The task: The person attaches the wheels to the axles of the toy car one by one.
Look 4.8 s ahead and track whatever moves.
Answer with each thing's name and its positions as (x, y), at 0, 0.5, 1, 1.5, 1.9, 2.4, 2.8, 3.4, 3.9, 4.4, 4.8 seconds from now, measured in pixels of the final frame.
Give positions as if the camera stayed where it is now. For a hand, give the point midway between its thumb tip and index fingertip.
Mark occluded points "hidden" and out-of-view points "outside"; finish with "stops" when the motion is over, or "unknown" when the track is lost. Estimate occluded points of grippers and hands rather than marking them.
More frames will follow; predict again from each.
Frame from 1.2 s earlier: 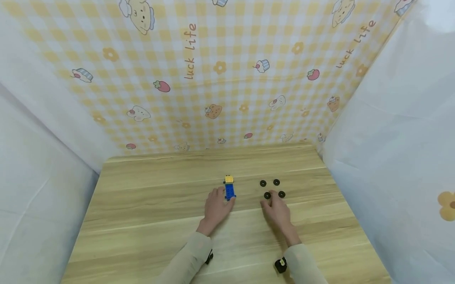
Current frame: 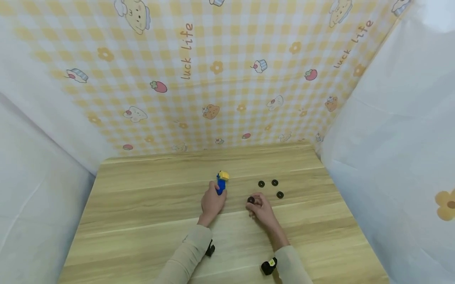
blue and yellow toy car: (222, 182) (225, 177) (223, 177) (227, 179) (227, 180) (226, 180) (229, 181) stops
black toy wheel: (251, 200) (237, 187) (232, 187) (233, 188) (231, 188) (231, 190) (231, 191) hidden hidden hidden hidden
left hand: (219, 191) (224, 183) (222, 183) (223, 185) (221, 185) (221, 185) (224, 186) (231, 186) stops
right hand: (246, 202) (233, 187) (229, 188) (229, 188) (227, 190) stops

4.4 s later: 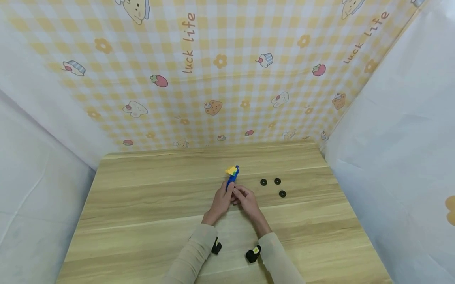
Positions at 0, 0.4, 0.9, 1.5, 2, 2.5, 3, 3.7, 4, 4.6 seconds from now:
black toy wheel: (282, 193) (282, 193) (282, 193) (282, 193) (285, 194) (242, 188) (241, 182) (235, 179) stops
right hand: (229, 191) (230, 190) (228, 192) (285, 190) (280, 194) (239, 187) (238, 181) (232, 179) stops

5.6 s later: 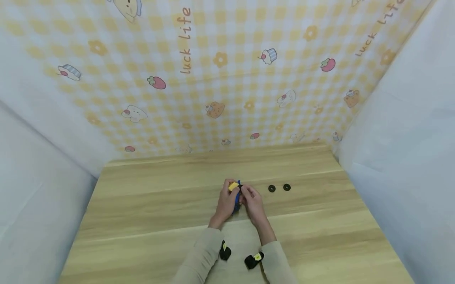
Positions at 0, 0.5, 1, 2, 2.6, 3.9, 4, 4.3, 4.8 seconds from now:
blue and yellow toy car: (236, 194) (236, 194) (236, 194) (243, 186) (232, 181) (234, 179) stops
black toy wheel: (240, 187) (240, 187) (241, 187) (251, 183) hidden (230, 171) stops
black toy wheel: (272, 189) (272, 189) (272, 189) (272, 189) (272, 186) (241, 187) (241, 187) (234, 187) (233, 186)
left hand: (236, 185) (235, 186) (236, 186) (240, 187) (231, 187) (229, 178) (228, 178) stops
right hand: (237, 187) (237, 188) (237, 188) (254, 181) (268, 186) (240, 187) (239, 188) (232, 188) (232, 188)

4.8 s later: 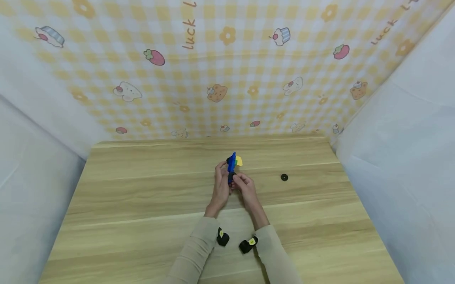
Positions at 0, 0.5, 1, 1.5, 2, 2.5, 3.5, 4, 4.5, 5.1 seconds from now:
blue and yellow toy car: (233, 167) (231, 166) (232, 167) (233, 168) (233, 168) (230, 167) (226, 173) (227, 176) (228, 179) (230, 180)
black toy wheel: (229, 161) (227, 160) (227, 161) (230, 163) (230, 164) (227, 161) (221, 166) (223, 168) (226, 169) hidden
black toy wheel: (232, 177) (232, 177) (230, 178) (229, 177) (230, 178) (228, 179) (227, 183) (228, 187) (230, 190) hidden
black toy wheel: (284, 177) (284, 177) (284, 177) (284, 177) (284, 177) (284, 177) (283, 178) (252, 167) hidden hidden
right hand: (231, 178) (229, 179) (228, 178) (226, 179) (227, 180) (225, 180) (282, 178) (251, 168) (227, 171) (229, 169)

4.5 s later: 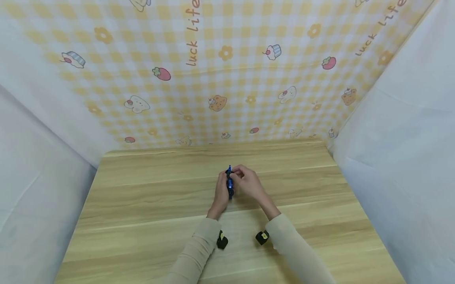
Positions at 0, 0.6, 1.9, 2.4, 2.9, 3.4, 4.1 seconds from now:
black toy wheel: (227, 172) hidden hidden (237, 170) (229, 169) (227, 172) hidden
right hand: (228, 174) (230, 172) (227, 174) (239, 170) (236, 171) stops

